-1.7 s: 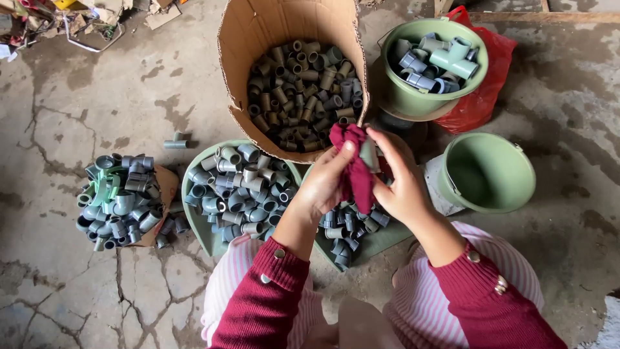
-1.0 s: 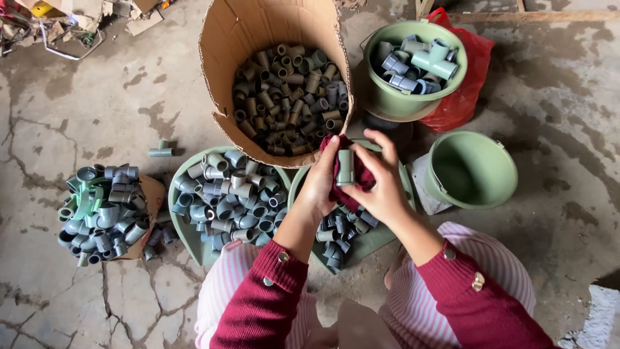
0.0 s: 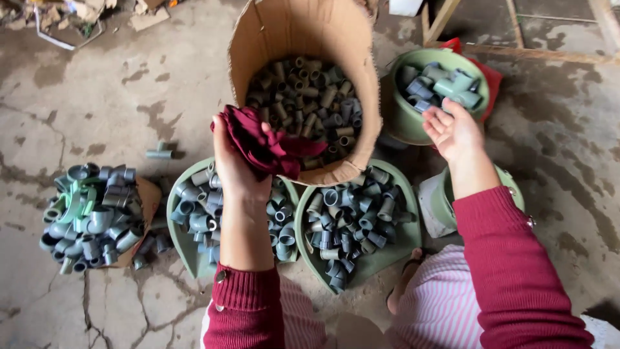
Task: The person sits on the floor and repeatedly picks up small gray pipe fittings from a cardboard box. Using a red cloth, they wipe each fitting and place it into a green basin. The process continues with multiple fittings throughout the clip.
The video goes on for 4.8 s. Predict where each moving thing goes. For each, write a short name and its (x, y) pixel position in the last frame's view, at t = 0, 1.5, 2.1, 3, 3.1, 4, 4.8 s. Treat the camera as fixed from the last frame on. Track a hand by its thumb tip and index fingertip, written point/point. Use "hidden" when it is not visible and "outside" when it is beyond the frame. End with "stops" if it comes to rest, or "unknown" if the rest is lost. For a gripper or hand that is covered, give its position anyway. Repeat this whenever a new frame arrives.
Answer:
dark red cloth: (263, 143) (306, 128) (384, 184) (373, 174) (370, 169) (371, 197) (371, 202)
gray-green pipe fitting: hidden (324, 104) (406, 183) (415, 120) (396, 132) (370, 201) (367, 199)
left hand: (215, 111)/(247, 118) (301, 102)/(308, 108) (399, 166)/(399, 179) (380, 156)/(356, 169) (382, 149)/(358, 164) (351, 160)/(378, 174) (357, 152)/(391, 173)
right hand: (443, 99)/(440, 104) (339, 120)/(338, 94) (394, 208)/(416, 159) (413, 123)/(420, 99) (392, 155)/(400, 106) (370, 212)/(375, 177) (365, 211)/(370, 174)

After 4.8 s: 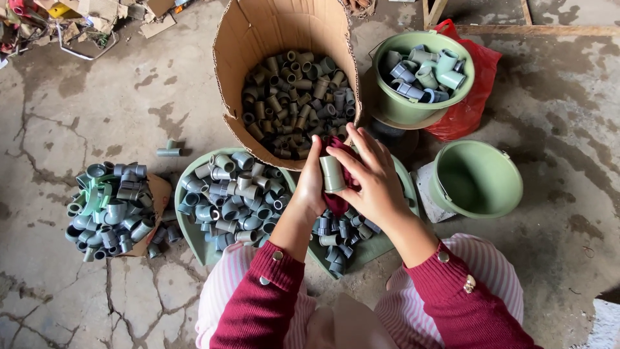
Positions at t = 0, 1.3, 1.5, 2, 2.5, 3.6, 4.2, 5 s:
dark red cloth: (336, 176) (340, 183) (338, 194) (338, 195) (320, 163) (318, 171) (340, 176) (338, 168)
gray-green pipe fitting: (332, 174) (337, 173) (340, 171) (336, 175) (330, 194) (341, 185) (365, 159) (369, 164)
left hand: (320, 129)/(355, 148) (321, 136)/(359, 159) (331, 140)/(351, 161) (319, 139)/(356, 156) (292, 134)/(334, 147) (292, 144)/(317, 152) (320, 131)/(343, 155) (338, 150)/(349, 166)
right hand: (334, 186)/(330, 149) (335, 194)/(340, 151) (349, 189)/(340, 150) (334, 202)/(334, 153) (330, 215)/(324, 173) (338, 194)/(331, 201) (384, 170)/(375, 145) (358, 175)/(369, 152)

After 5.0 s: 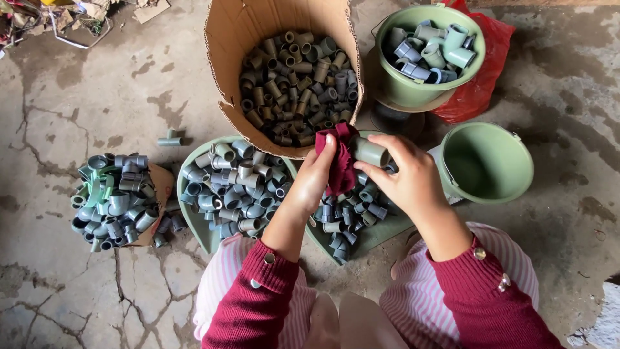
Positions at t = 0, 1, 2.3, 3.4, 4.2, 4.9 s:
dark red cloth: (338, 157) (276, 114) (251, 89) (314, 119) (360, 220) (323, 167)
gray-green pipe fitting: (370, 152) (413, 62) hidden hidden hidden hidden
pale green pipe fitting: hidden hidden hidden (351, 96) (388, 203) (349, 172)
left hand: (338, 138)/(350, 155) (241, 84)/(264, 85) (214, 67)/(245, 77) (320, 91)/(329, 105) (379, 214)/(375, 217) (336, 174)/(336, 172)
right hand: (359, 164)/(370, 139) (418, 56)/(427, 60) (303, 106)/(310, 102) (354, 109)/(358, 83) (392, 203)/(391, 192) (356, 154)/(352, 181)

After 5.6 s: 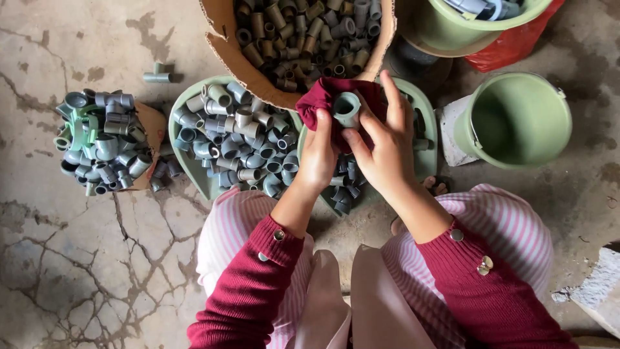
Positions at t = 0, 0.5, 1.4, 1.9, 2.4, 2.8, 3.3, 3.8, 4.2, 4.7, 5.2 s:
dark red cloth: (325, 105) (351, 126) (370, 126) (345, 152) (342, 177) (349, 140) (358, 145) (350, 148) (345, 145) (330, 151) (330, 134)
pale green pipe fitting: (347, 109) (362, 135) hidden hidden hidden hidden hidden hidden (372, 150) (362, 149) (359, 154)
left hand: (320, 107)/(339, 93) (360, 120)/(367, 138) (363, 139)/(380, 112) (359, 150)/(341, 165) (357, 197)/(364, 183) (364, 142)/(352, 154) (383, 151)/(358, 154) (359, 134)/(363, 147) (357, 126)/(358, 131) (355, 136)/(361, 137) (355, 152)/(355, 126)
right hand: (347, 126)/(354, 93) (355, 152)/(362, 99) (384, 113)/(389, 149) (352, 146)/(372, 163) (348, 166)/(376, 170) (360, 138)/(383, 167) (369, 137)/(386, 159) (366, 144)/(395, 162) (348, 170)/(375, 146) (363, 168)/(370, 137) (367, 165)/(363, 131)

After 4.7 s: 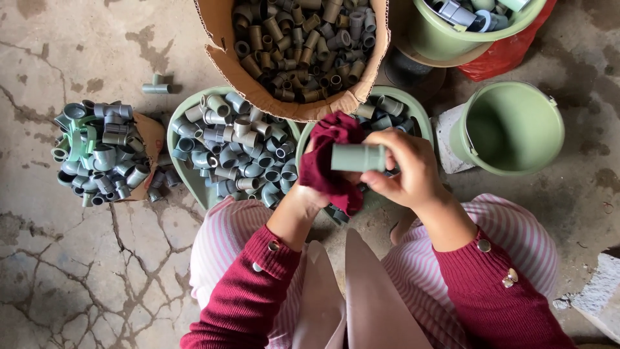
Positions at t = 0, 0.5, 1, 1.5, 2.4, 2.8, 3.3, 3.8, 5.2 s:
dark red cloth: (327, 160) (327, 143) (302, 118) (254, 71) (228, 68) (249, 82) (228, 72) (330, 147) (326, 128)
pale green pipe fitting: (358, 157) (356, 163) (442, 40) (456, 8) outside stops
gray pipe fitting: hidden hidden hidden hidden hidden hidden (297, 30) (354, 116) (327, 157)
left hand: (352, 145)/(358, 145) (352, 161)/(352, 135) (302, 100)/(304, 99) (242, 71)/(251, 53) (206, 70)/(223, 56) (227, 78)/(250, 70) (220, 73)/(224, 70) (322, 118)/(341, 126) (298, 123)/(335, 128)
right hand: (360, 177)/(366, 146) (363, 174)/(359, 140) (442, 50)/(451, 22) outside (294, 84)/(306, 89) (277, 64)/(291, 80) (301, 29)/(316, 17) (363, 131)/(381, 95) (331, 178)/(337, 164)

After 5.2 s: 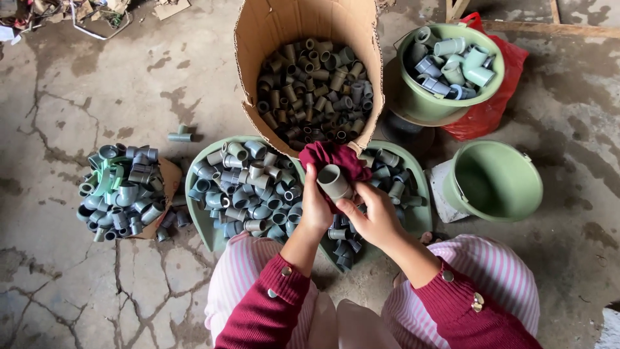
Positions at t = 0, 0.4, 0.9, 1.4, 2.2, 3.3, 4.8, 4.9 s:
dark red cloth: (334, 163) (324, 168) (332, 164) (340, 165) (333, 164) (353, 176) (339, 164) (331, 161)
gray pipe fitting: (335, 184) (363, 156) (342, 179) (361, 187) (353, 185) hidden (356, 182) (352, 183)
left hand: (312, 158)/(342, 164) (330, 163)/(334, 156) (348, 168)/(343, 175) (363, 173)/(338, 196) (350, 171)/(329, 194) (379, 189)/(351, 211) (368, 154)/(347, 163) (342, 166)/(337, 157)
right hand: (339, 201)/(344, 191) (356, 173)/(375, 160) (337, 202)/(354, 146) (355, 206)/(362, 165) (348, 207)/(356, 166) (381, 192)/(366, 155) (351, 199)/(359, 159) (353, 191)/(359, 151)

